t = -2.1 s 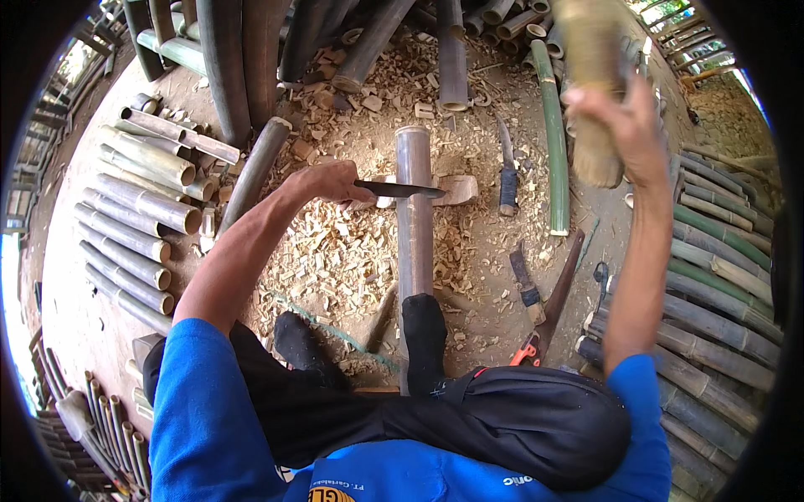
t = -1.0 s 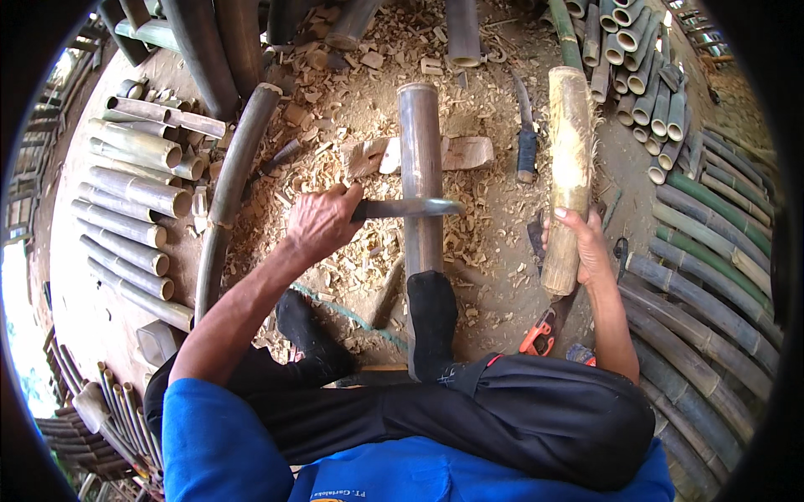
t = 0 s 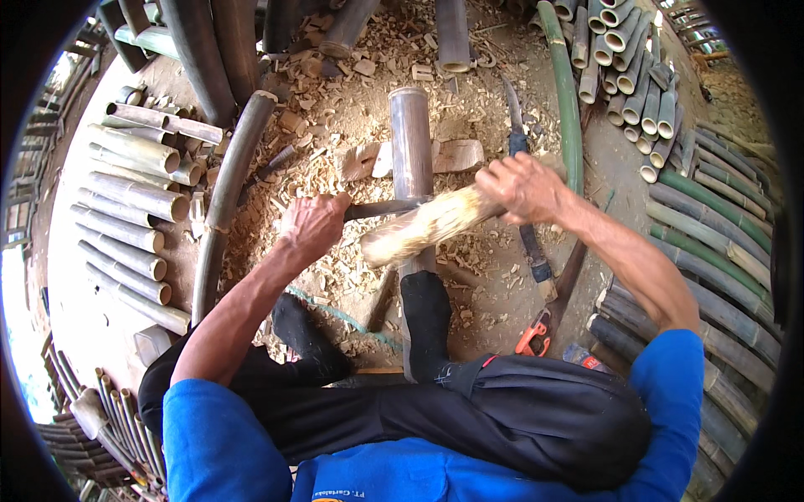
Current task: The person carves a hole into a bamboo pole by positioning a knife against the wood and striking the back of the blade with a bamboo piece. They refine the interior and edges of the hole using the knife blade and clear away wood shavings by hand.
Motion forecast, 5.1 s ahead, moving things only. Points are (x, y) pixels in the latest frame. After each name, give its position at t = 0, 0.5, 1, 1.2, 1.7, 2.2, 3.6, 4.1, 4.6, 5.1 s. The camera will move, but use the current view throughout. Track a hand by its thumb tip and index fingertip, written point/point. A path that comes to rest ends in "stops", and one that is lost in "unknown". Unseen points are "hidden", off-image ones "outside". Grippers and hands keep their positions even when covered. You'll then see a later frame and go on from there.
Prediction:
straight knife with black wrapped handle: (367, 210) (378, 206) (369, 206) (365, 206) (368, 200) (371, 198) (373, 153) (367, 156) (367, 157) (376, 159)
frayed bamboo mallet: (455, 213) (457, 246) (451, 304) (432, 239) (452, 205) (461, 289) (515, 117) (483, 52) (545, 28) (541, 30)
left hand: (336, 206)/(334, 208) (339, 207)/(342, 205) (333, 208)/(333, 212) (332, 207)/(332, 210) (335, 199)/(336, 199) (340, 196)/(336, 193) (368, 162)/(331, 168) (361, 168)/(325, 167) (359, 168)/(323, 170) (369, 168)/(331, 172)
right hand: (492, 213)/(484, 186) (490, 208)/(490, 195) (478, 236)/(473, 227) (491, 218)/(483, 206) (504, 196)/(500, 186) (474, 217)/(470, 213) (518, 183)/(527, 139) (501, 122)/(512, 74) (527, 57)/(529, 4) (502, 86)/(526, 44)

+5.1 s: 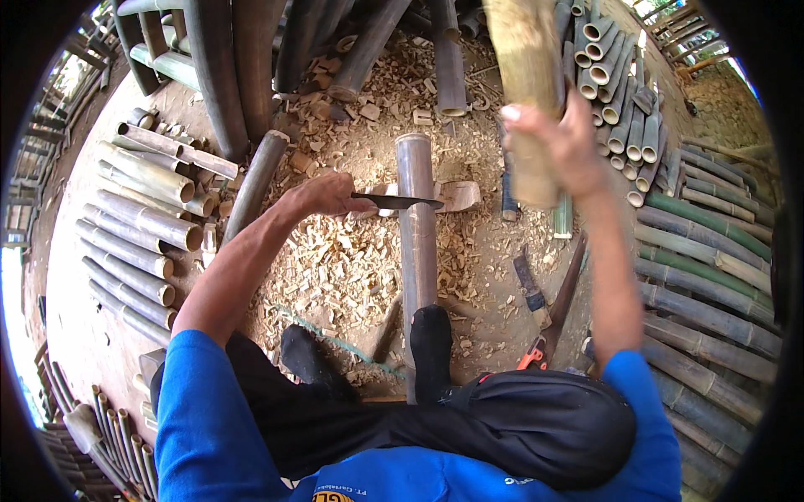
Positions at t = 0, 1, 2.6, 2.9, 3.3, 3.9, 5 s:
straight knife with black wrapped handle: (379, 201) (387, 264) (368, 240) (368, 239) (376, 237) (377, 233) (365, 198)
frayed bamboo mallet: (528, 82) (519, 177) (442, 262) (437, 275) (472, 317) (464, 309) (499, 169)
left hand: (374, 209)/(338, 212) (369, 267)/(362, 250) (338, 241)/(338, 241) (339, 236)/(338, 234) (344, 233)/(343, 230) (345, 232)/(344, 224) (358, 205)/(334, 207)
right hand: (494, 136)/(515, 95) (516, 211)/(507, 200) (491, 248)/(483, 237) (482, 261)/(479, 249) (478, 255)/(473, 240) (477, 240)/(470, 231) (497, 233)/(506, 193)

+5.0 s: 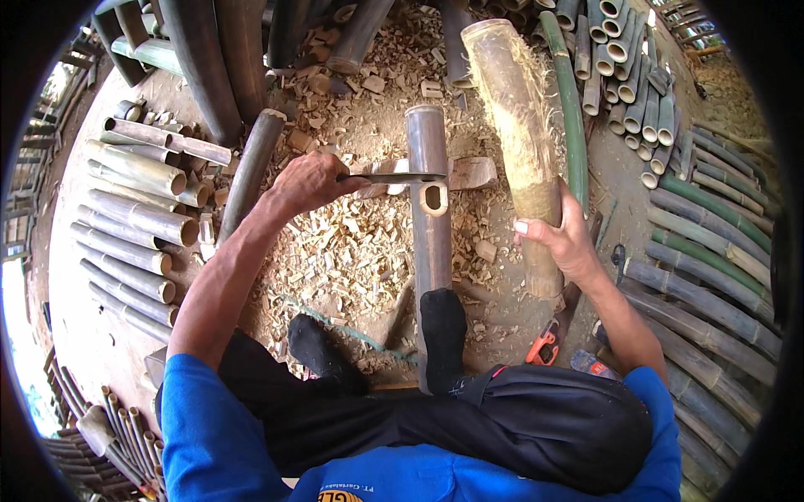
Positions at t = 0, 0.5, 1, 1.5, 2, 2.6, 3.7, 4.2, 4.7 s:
straight knife with black wrapped handle: (374, 178) (373, 181) (380, 183) (373, 206) (396, 178) (389, 181) (386, 185) (391, 231) (384, 227)
frayed bamboo mallet: (525, 151) (480, 123) (482, 102) (504, 143) (527, 196) (527, 213) (529, 229) (550, 204) (442, 235)
left hand: (368, 186)/(340, 188) (366, 190)/(338, 189) (370, 190)/(339, 189) (364, 216)/(342, 215) (391, 192)/(361, 193) (387, 197)/(350, 198) (386, 199)/(348, 206) (374, 236)/(361, 221) (336, 230)/(334, 230)
right hand: (523, 222)/(530, 177) (483, 206)/(499, 155) (461, 183)/(480, 136) (509, 192)/(509, 146) (529, 234)/(540, 193) (529, 263)/(547, 217) (534, 280)/(529, 247) (539, 248)/(537, 227) (495, 241)/(492, 196)

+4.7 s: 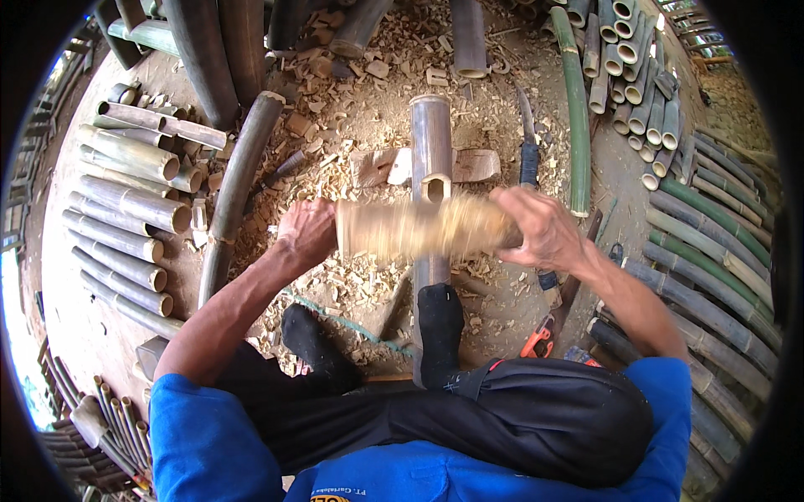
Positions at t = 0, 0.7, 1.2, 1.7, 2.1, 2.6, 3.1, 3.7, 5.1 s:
straight knife with black wrapped handle: (387, 216) (378, 210) (345, 202) (393, 216) (393, 215) (389, 211) (383, 202) (407, 178) (402, 228)
frayed bamboo mallet: (446, 227) (457, 239) (441, 252) (441, 283) (460, 263) (464, 225) (475, 197) (553, 165) (539, 210)
left hand: (336, 218)/(334, 217) (339, 211)/(337, 207) (350, 204)/(341, 207) (357, 223)/(354, 220) (354, 217)/(352, 213) (354, 214)/(352, 209) (355, 204)/(354, 196) (398, 191)/(372, 190) (394, 227)/(366, 217)
right hand: (500, 236)/(500, 190) (499, 222)/(483, 197) (486, 244)/(473, 214) (498, 280)/(482, 242) (501, 232)/(488, 203) (508, 225)/(498, 199) (509, 197)/(504, 175) (546, 225)/(572, 175) (540, 253)/(567, 208)

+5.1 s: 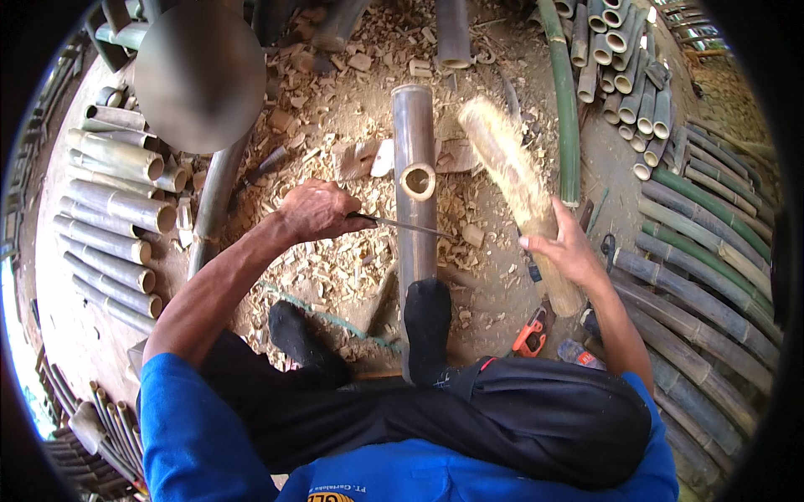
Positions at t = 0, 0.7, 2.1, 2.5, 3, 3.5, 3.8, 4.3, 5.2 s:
straight knife with black wrapped handle: (381, 221) (357, 171) (375, 195) (310, 144) stops
frayed bamboo mallet: (523, 198) (463, 150) (474, 205) (440, 286) (508, 254) (495, 230) (498, 197) (491, 213) (491, 213)
carving knife with wooden handle and black band: (534, 270) (534, 270) (534, 270) (534, 270) (534, 270) (534, 270) (534, 270) (534, 270) (572, 236)
left hand: (373, 221)/(345, 212) (348, 181)/(319, 183) (340, 197)/(334, 195) (324, 176)/(291, 150) (194, 151)/(193, 131) (177, 211)/(174, 202) (182, 205)/(180, 192) (186, 179)/(186, 164) (202, 160)/(197, 142)
right hand: (525, 242)/(552, 196) (477, 211)/(496, 169) (512, 224)/(496, 178) (480, 304)/(483, 259) (483, 302)/(496, 279) (478, 260)/(485, 245) (471, 220)/(472, 218) (540, 184)/(560, 168) (560, 248)/(553, 224)

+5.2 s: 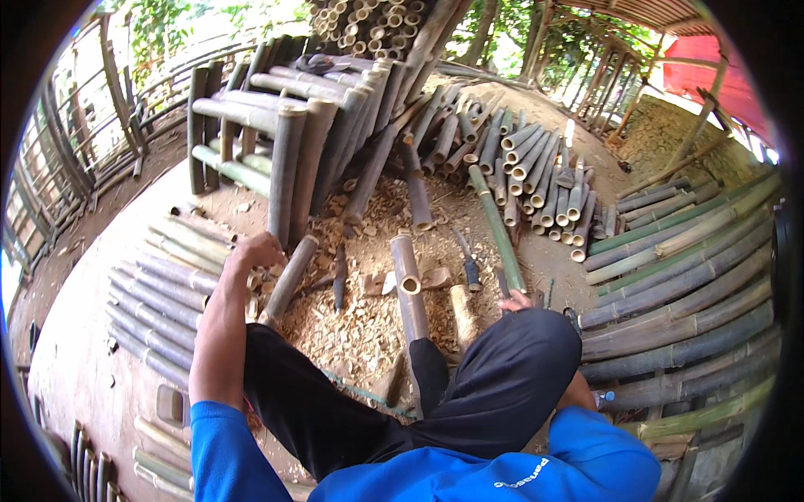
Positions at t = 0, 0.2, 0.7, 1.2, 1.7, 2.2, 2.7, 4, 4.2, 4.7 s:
carving knife with wooden handle and black band: (505, 289) (475, 287) (436, 304) (440, 325) (414, 296) (424, 313) (405, 339) (425, 348) (402, 352) (387, 309)
left hand: (283, 263)/(277, 255) (294, 262)/(292, 252) (430, 275)/(443, 253) (446, 335)/(463, 313) (445, 281)/(444, 244) (451, 306)/(446, 260) (391, 358)/(378, 340) (435, 363)/(412, 356) (408, 365)/(392, 366) (367, 302)/(360, 302)
right hand: (504, 302)/(497, 296) (468, 274)/(460, 275) (426, 283)/(419, 284) (442, 341)/(441, 331) (436, 285)/(429, 280) (448, 315)/(440, 305) (411, 311)/(400, 321) (417, 317)/(415, 329) (402, 318)/(400, 328) (405, 294)/(393, 295)

